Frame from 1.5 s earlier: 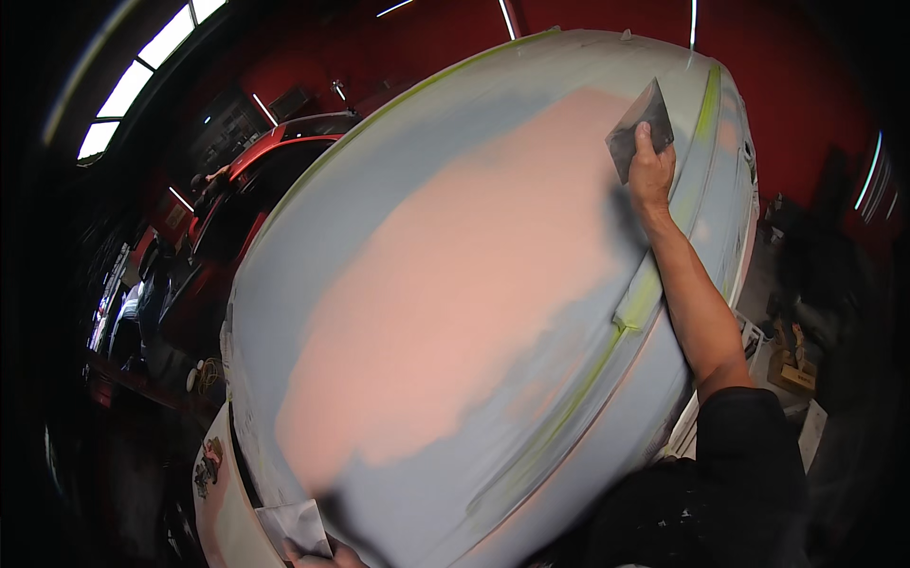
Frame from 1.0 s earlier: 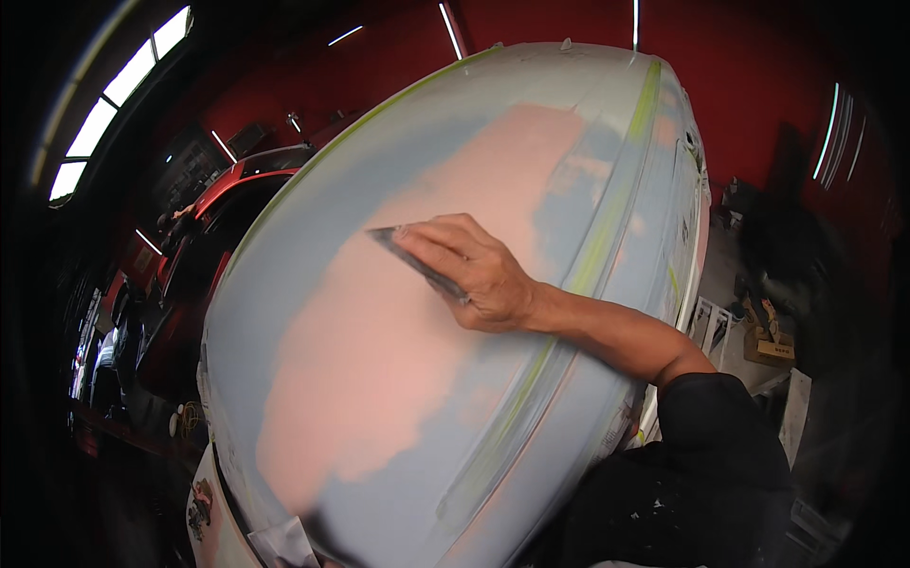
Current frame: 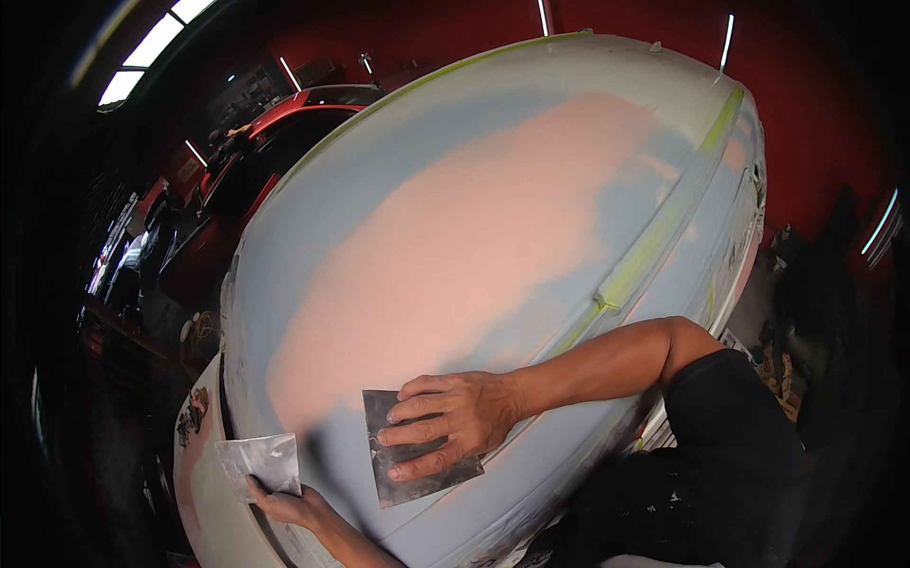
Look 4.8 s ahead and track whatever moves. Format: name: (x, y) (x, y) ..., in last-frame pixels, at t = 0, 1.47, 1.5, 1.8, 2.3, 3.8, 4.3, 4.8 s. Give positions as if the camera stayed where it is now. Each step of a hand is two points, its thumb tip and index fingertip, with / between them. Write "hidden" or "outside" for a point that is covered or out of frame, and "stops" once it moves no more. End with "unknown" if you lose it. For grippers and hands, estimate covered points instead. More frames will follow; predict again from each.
flat metal putty spreader: (418, 446) (613, 115) (609, 119) (609, 103) (697, 204) (722, 431) (741, 443) (769, 323)
flat metal putty spreader: (260, 467) (502, 433) (503, 439) (492, 420) (509, 399) (716, 476) (760, 563) (768, 416)
left hand: (245, 479)/(248, 463) (476, 440)/(481, 416) (476, 443)/(481, 419) (474, 427)/(470, 408) (491, 400)/(489, 379) (722, 487)/(688, 474) (774, 553)/outside (771, 428)/(742, 415)
right hand: (430, 454)/(399, 482) (604, 122)/(605, 93) (602, 124)/(603, 95) (607, 113)/(604, 87) (703, 213)/(687, 199) (734, 447)/(730, 455) (745, 429)/(740, 453) (766, 334)/(776, 328)

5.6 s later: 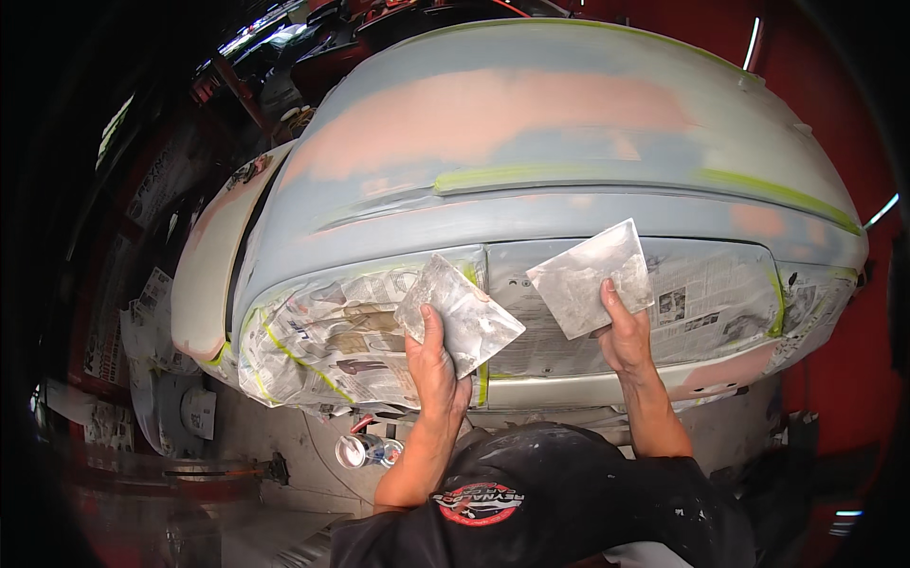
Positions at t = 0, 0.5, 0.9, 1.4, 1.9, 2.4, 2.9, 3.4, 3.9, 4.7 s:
flat metal putty spreader: (593, 280) (562, 313) (545, 376) (548, 321) (521, 362) (575, 328) (560, 323) (695, 274) (667, 155) (646, 141)
flat metal putty spreader: (458, 315) (494, 309) (504, 309) (468, 302) (440, 325) (477, 332) (500, 321) (334, 202) (336, 211) (334, 216)
left hand: (436, 308)/(430, 292) (493, 306)/(471, 287) (496, 309)/(485, 269) (442, 304)/(455, 281) (438, 338)/(410, 298) (466, 324)/(459, 294) (498, 319)/(487, 283) (344, 218)/(328, 195) (344, 229)/(329, 207) (342, 228)/(324, 211)
right hand: (606, 282)/(599, 261) (547, 333)/(543, 304) (549, 373)/(537, 353) (550, 337)/(530, 313) (540, 386)/(505, 363) (564, 363)/(539, 346) (579, 361)/(534, 332) (699, 301)/(695, 254) (693, 166)/(663, 142) (666, 154)/(635, 140)

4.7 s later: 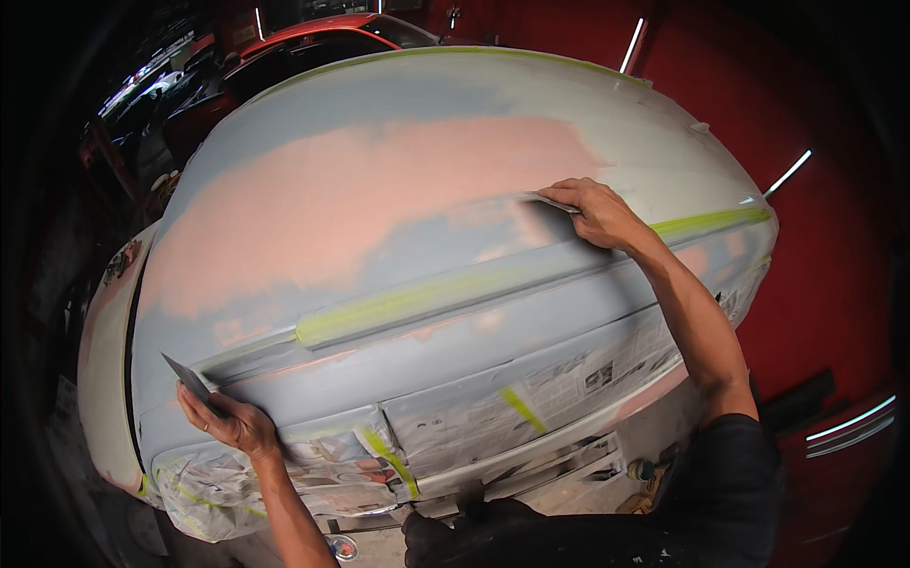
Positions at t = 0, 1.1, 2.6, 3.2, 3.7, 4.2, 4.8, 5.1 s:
flat metal putty spreader: (557, 203) (504, 217) (441, 198) (558, 184) (490, 222) (480, 216) (476, 259) (528, 160)
right hand: (584, 217)/(543, 203) (543, 230)/(501, 217) (469, 211)/(439, 202) (589, 198)/(549, 174) (526, 230)/(484, 213) (524, 226)/(484, 218) (514, 255)/(473, 251) (539, 162)/(519, 112)

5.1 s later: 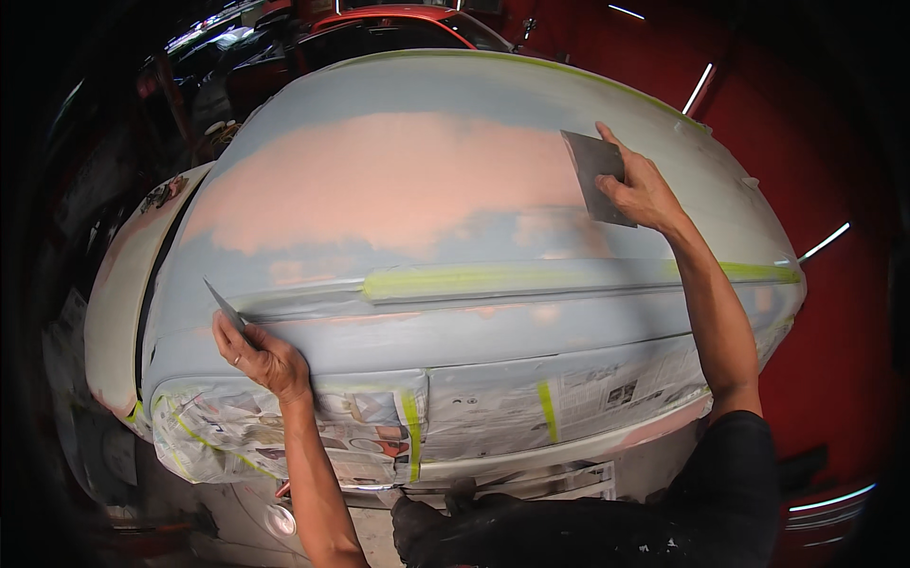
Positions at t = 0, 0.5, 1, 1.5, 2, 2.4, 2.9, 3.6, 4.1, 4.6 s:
flat metal putty spreader: (599, 177) (660, 203) (643, 190) (587, 216) (517, 239) (512, 242) (515, 205) (515, 223) (511, 247) (483, 235)
flat metal putty spreader: (229, 311) (234, 325) (233, 334) (222, 344) (216, 353) (216, 358) (216, 361) (209, 375) (210, 374) (213, 364)
left hand: (248, 328)/(220, 312) (247, 341)/(221, 323) (244, 350)/(215, 336) (232, 357)/(211, 351) (230, 371)/(209, 361) (226, 376)/(205, 365) (226, 381)/(206, 370) (222, 395)/(204, 388) (231, 394)/(214, 386) (231, 380)/(213, 373)
right hand: (608, 181)/(597, 133) (666, 197)/(689, 158) (661, 195)/(658, 180) (613, 221)/(607, 214) (542, 246)/(538, 228) (540, 240)/(523, 208) (543, 212)/(550, 187) (545, 233)/(551, 205) (543, 251)/(544, 221) (510, 245)/(516, 214)

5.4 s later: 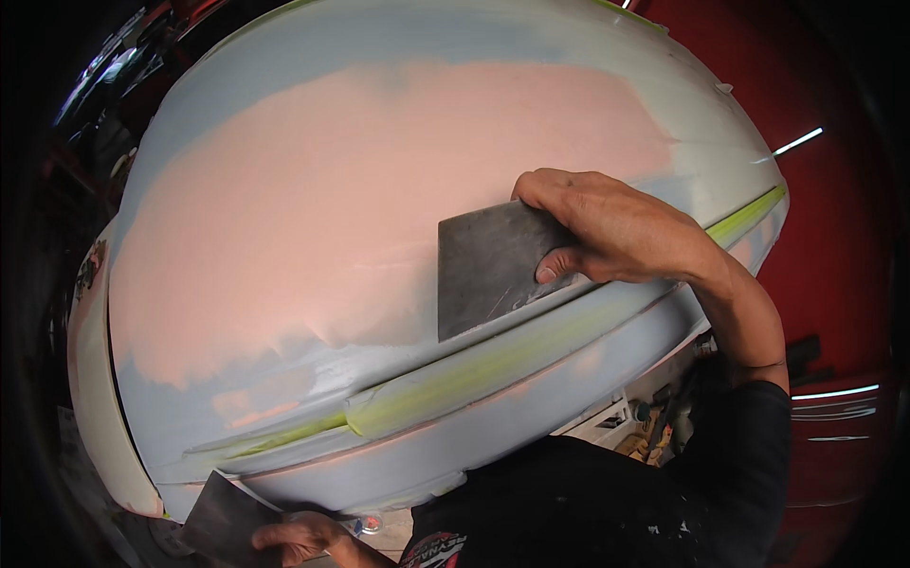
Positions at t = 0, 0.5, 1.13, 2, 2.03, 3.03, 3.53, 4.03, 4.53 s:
flat metal putty spreader: (500, 266) (490, 273) (513, 241) (531, 257) (532, 258) (504, 217) (560, 244) (533, 201) (560, 254)
left hand: (253, 521)/(241, 528) (258, 532)/(243, 533) (244, 528)/(232, 524) (243, 525)/(227, 525) (242, 525)/(225, 525) (242, 527)/(220, 530) (240, 525)/(215, 527) stops
right hand: (548, 259)/(542, 218) (544, 265)/(534, 227) (558, 249)/(553, 200) (579, 256)/(569, 219) (579, 256)/(569, 219) (561, 219)/(550, 180) (601, 251)/(595, 210) (584, 208)/(576, 171) (608, 243)/(601, 213)

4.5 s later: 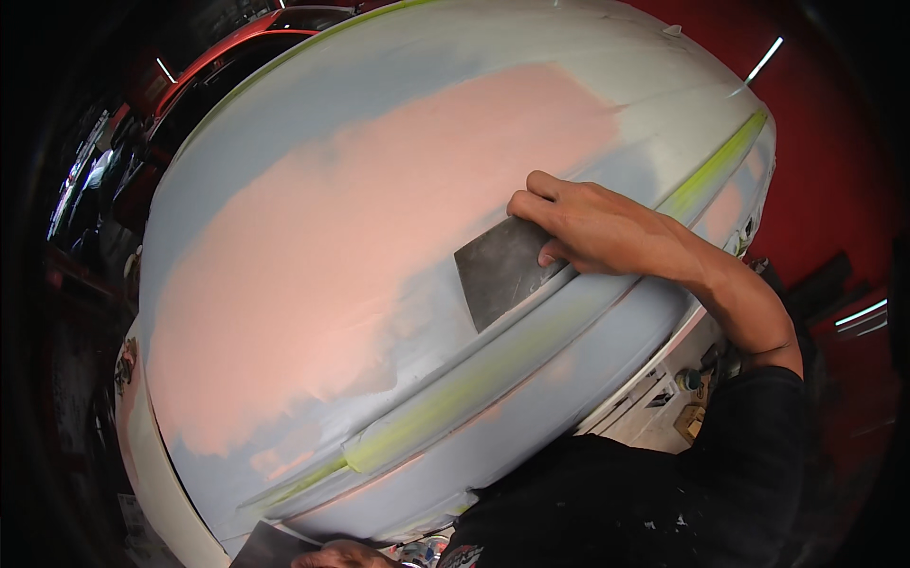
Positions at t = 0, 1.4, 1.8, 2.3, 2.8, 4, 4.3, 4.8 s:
flat metal putty spreader: (506, 270) (502, 221) (534, 238) (517, 217) (528, 169) (539, 208) (536, 218) (544, 160)
flat metal putty spreader: (273, 548) (273, 545) (266, 544) (273, 545) (267, 546) (261, 527) (259, 536) (260, 536)
left hand: (287, 562)/(267, 564) (284, 559)/(269, 567) (282, 558)/(265, 565) (284, 563)/(273, 567) (285, 557)/(270, 555) (284, 547)/(264, 541) (280, 548)/(262, 543) (282, 541)/(265, 536)
right hand: (554, 243)/(534, 218) (548, 207)/(524, 175) (578, 231)/(558, 194) (561, 209)/(541, 176) (569, 175)/(558, 134) (581, 204)/(557, 160) (579, 215)/(562, 177) (583, 174)/(552, 112)

